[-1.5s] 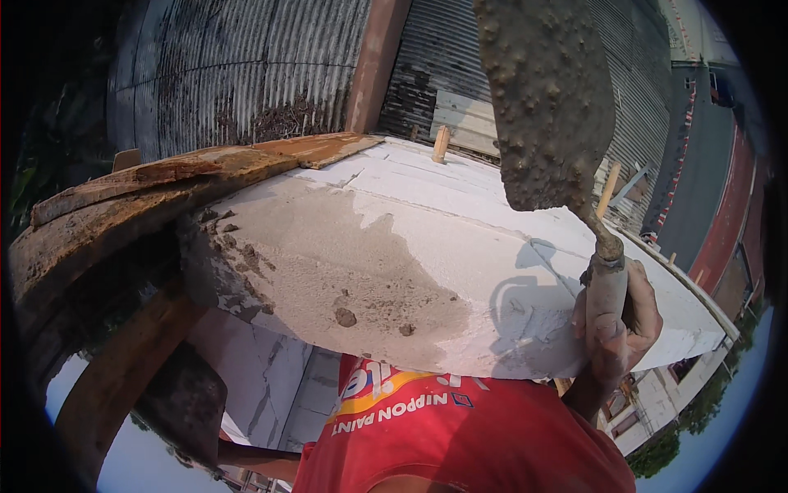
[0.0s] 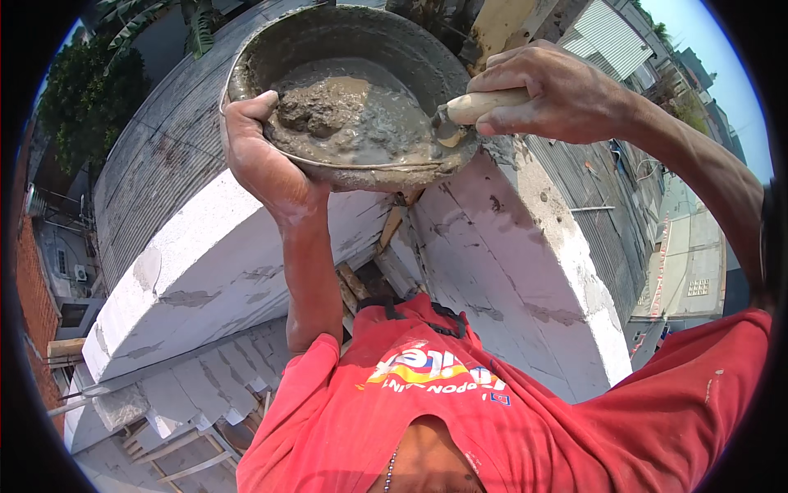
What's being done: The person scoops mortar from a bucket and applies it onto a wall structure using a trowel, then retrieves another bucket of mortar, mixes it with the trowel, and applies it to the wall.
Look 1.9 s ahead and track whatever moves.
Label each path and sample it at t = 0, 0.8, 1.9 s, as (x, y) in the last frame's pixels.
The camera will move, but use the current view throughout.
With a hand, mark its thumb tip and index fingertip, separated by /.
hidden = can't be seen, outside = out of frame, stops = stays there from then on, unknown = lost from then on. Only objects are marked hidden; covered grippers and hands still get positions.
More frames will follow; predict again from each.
mortar trowel with wooden handle: (453, 118) (384, 116) (563, 130)
black mortar bucket: (353, 99) (332, 100) (332, 111)
left hand: (252, 99)/(262, 96) (231, 114)/(245, 93) (201, 139)/(220, 106)
right hand: (483, 129)/(479, 91) (463, 135)/(466, 106) (665, 188)/(645, 144)

